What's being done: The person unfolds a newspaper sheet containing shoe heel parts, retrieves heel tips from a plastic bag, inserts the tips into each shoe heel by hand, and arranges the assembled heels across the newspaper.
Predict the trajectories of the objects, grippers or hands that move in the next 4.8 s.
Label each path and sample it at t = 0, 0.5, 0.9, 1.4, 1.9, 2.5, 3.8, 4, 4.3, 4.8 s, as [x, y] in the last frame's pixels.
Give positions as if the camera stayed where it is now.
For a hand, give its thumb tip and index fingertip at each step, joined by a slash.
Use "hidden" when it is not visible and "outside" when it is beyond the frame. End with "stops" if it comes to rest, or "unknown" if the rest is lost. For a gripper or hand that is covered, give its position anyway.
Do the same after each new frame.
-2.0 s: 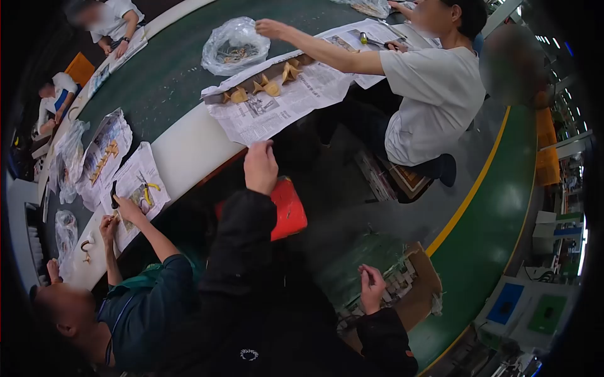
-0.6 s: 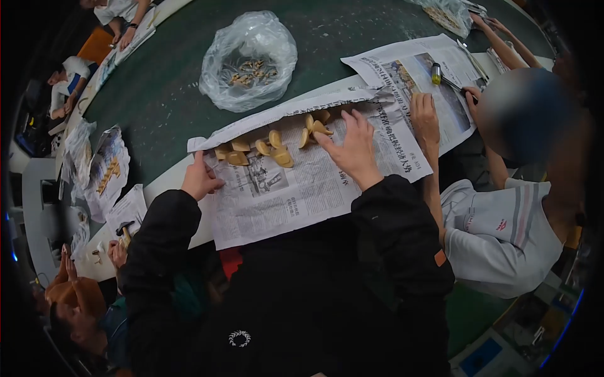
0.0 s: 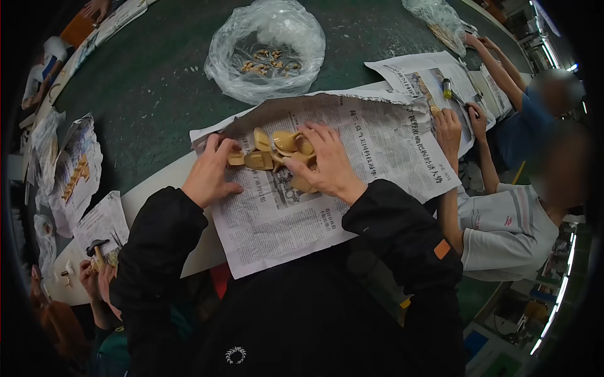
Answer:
glossy tan shoe heel: hidden [319, 176] [319, 176] [319, 176] [319, 176] [319, 176] [319, 176] [319, 176] [319, 176] [286, 186]
glossy tan shoe heel: hidden hidden hidden hidden hidden [250, 166] [221, 170] stops
small tan heel tip with pin: hidden hidden hidden hidden hidden hidden hidden hidden [309, 227] [338, 223]
left hand: [238, 191]/[240, 145] [232, 190]/[239, 139] [231, 193]/[237, 138] [233, 192]/[239, 139] [233, 177]/[243, 130] [249, 184]/[263, 133] [264, 42]/[262, 37] [297, 69]/[300, 62] [298, 235]/[302, 225] [274, 214]/[284, 200]
right hand: [290, 162]/[303, 130] [354, 293]/[354, 294] [366, 283]/[367, 281] [336, 299]/[334, 293] [348, 296]/[350, 294] [288, 157]/[295, 130] [339, 181]/[337, 165] [344, 191]/[338, 177] [320, 228]/[310, 223] [342, 225]/[341, 221]

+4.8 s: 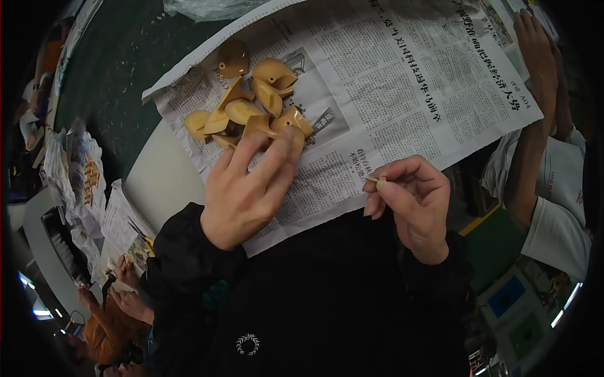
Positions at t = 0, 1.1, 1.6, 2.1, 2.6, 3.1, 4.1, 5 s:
glossy tan shoe heel: [293, 123] [324, 155] [323, 155] [321, 154] [320, 153] [318, 152] outside outside
small tan heel tip with pin: [377, 180] [326, 179] [324, 173] [321, 176] [322, 176] [321, 173] outside hidden
left hand: [279, 170]/[289, 147] [321, 171]/[314, 158] [319, 172]/[315, 158] [320, 170]/[314, 159] [320, 165]/[313, 161] [320, 165]/[313, 164] outside outside
right hand: [385, 184]/[383, 176] [319, 186]/[333, 172] [319, 179]/[332, 167] [319, 179]/[329, 166] [321, 179]/[334, 183] [314, 178]/[330, 178] [363, 129]/[371, 89] [372, 135]/[380, 98]

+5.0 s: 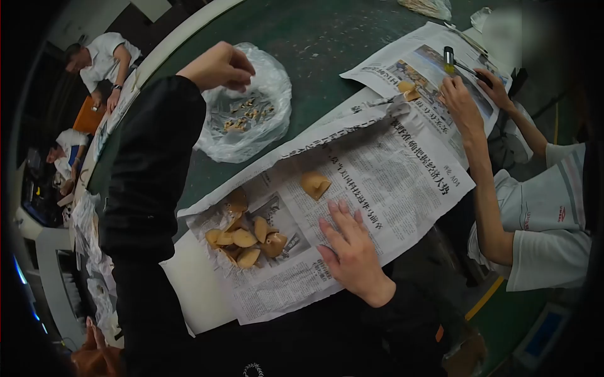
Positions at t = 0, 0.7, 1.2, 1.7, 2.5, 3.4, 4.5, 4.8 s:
glossy tan shoe heel: [261, 229] [261, 229] [261, 229] [261, 229] [261, 229] [258, 226] [292, 253] [292, 253]
small tan heel tip with pin: hidden hidden hidden hidden hidden hidden [272, 278] [282, 287]
handful of tan heel tips: hidden hidden hidden hidden hidden [334, 264] [306, 300] [311, 302]
left hand: [249, 76]/[252, 75] [238, 134]/[229, 116] [238, 126]/[237, 114] [223, 114]/[222, 110] [226, 132]/[221, 124] [251, 225]/[253, 219] [269, 281]/[273, 271] [284, 292]/[282, 274]
right hand: [322, 248]/[324, 223] [243, 142]/[242, 140] [221, 147]/[222, 141] [245, 107]/[241, 125] [240, 104]/[218, 117] [329, 230]/[311, 246] [302, 273]/[296, 312] [309, 282]/[292, 285]

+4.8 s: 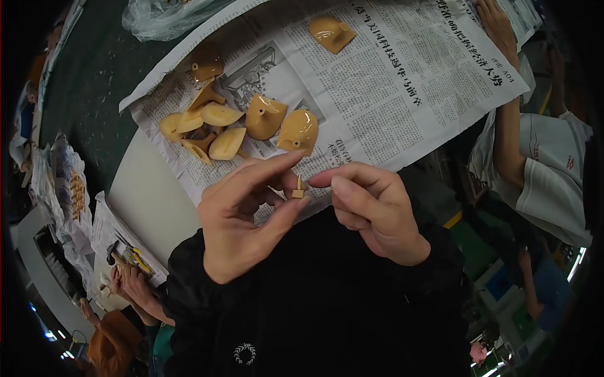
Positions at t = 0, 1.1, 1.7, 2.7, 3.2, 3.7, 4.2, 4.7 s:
glossy tan shoe heel: [298, 132] [298, 132] [308, 137] [313, 147] stops
small tan heel tip with pin: [298, 190] [321, 213] [359, 178] [323, 167] [319, 168] [318, 167] stops
handful of tan heel tips: [353, 212] [369, 217] [395, 198] hidden hidden hidden hidden hidden
left hand: [302, 198]/[298, 166] [308, 217]/[314, 209] [309, 163]/[309, 145] [316, 164]/[308, 152] [315, 166]/[310, 150] [314, 165]/[307, 154] [316, 165]/[309, 157] [316, 159]/[307, 153]
right hand: [345, 177]/[312, 184] [320, 223]/[324, 208] [349, 184]/[360, 176] [315, 174]/[326, 167] [315, 171]/[324, 167] [312, 173]/[320, 167] [312, 170]/[330, 175] [311, 169]/[328, 174]

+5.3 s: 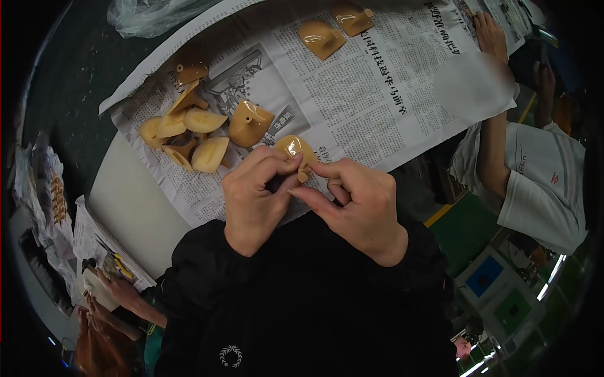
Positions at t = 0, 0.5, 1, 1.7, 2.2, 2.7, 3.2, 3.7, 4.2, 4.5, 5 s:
glossy tan shoe heel: [294, 153] [418, 3] outside outside hidden hidden hidden hidden hidden hidden hidden
glossy tan shoe heel: [249, 123] [249, 123] [249, 123] [249, 123] [261, 121] [266, 147] [266, 147] [266, 147] [266, 147] [266, 147] [279, 144]
small tan heel tip with pin: [303, 175] outside hidden hidden hidden hidden hidden hidden hidden hidden hidden
small tan heel tip with pin: hidden hidden hidden hidden [310, 178] [316, 198] [278, 208] [288, 233] [300, 244] [304, 244] [345, 192]
handful of tan heel tips: hidden hidden hidden hidden [331, 198] [334, 209] [337, 219] [338, 222] [339, 225] [342, 226] hidden
left hand: [299, 171]/[292, 161] [448, 21]/[439, 3] [453, 0]/outside [284, 227]/[292, 191] [251, 127]/[251, 103] [306, 207]/[312, 183] [280, 219]/[270, 195] [287, 239]/[273, 229] [302, 262]/[280, 243] [307, 263]/[283, 243] [289, 160]/[277, 148]
right hand: [297, 188]/[312, 171] [365, 192]/[339, 176] [385, 197]/[355, 199] [338, 210]/[305, 242] [323, 151]/[278, 176] [327, 168]/[290, 207] [335, 190]/[303, 208] [293, 245]/[290, 221] [307, 258]/[305, 240] [310, 257]/[308, 240] [341, 199]/[352, 191]

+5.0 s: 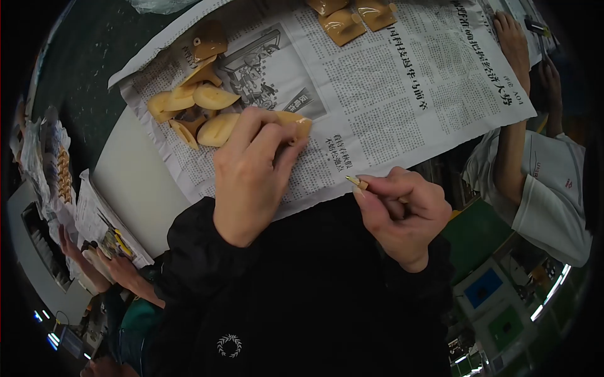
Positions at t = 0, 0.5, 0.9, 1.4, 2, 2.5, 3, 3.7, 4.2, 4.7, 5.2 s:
glossy tan shoe heel: [293, 126] [310, 140] [309, 139] [307, 138] [311, 141] [509, 8] outside stops
glossy tan shoe heel: [217, 130] [217, 130] [217, 130] [217, 130] [217, 130] [217, 130] [217, 130] [217, 130] [217, 130] [215, 134] [297, 141]
small tan heel tip with pin: [359, 183] [318, 165] [314, 164] [312, 160] [313, 162] outside hidden hidden hidden hidden hidden
small tan heel tip with pin: hidden hidden hidden hidden hidden hidden hidden hidden [282, 194] [339, 191] [365, 173]
left hand: [302, 144]/[290, 130] [309, 158]/[304, 142] [307, 159]/[305, 141] [307, 157]/[304, 143] [308, 157]/[303, 145] [505, 15]/outside [481, 3]/outside [317, 211]/[315, 179] [263, 192]/[269, 182] [243, 170]/[234, 142] [279, 138]/[276, 128]
right hand: [354, 190]/[366, 182] [319, 172]/[331, 167] [313, 169]/[324, 165] [314, 161]/[327, 164] [316, 166]/[335, 171] [391, 196]/[359, 179] [417, 200]/[393, 198] [343, 158]/[312, 197] [285, 212]/[280, 185] [325, 206]/[335, 204] [361, 188]/[374, 192]

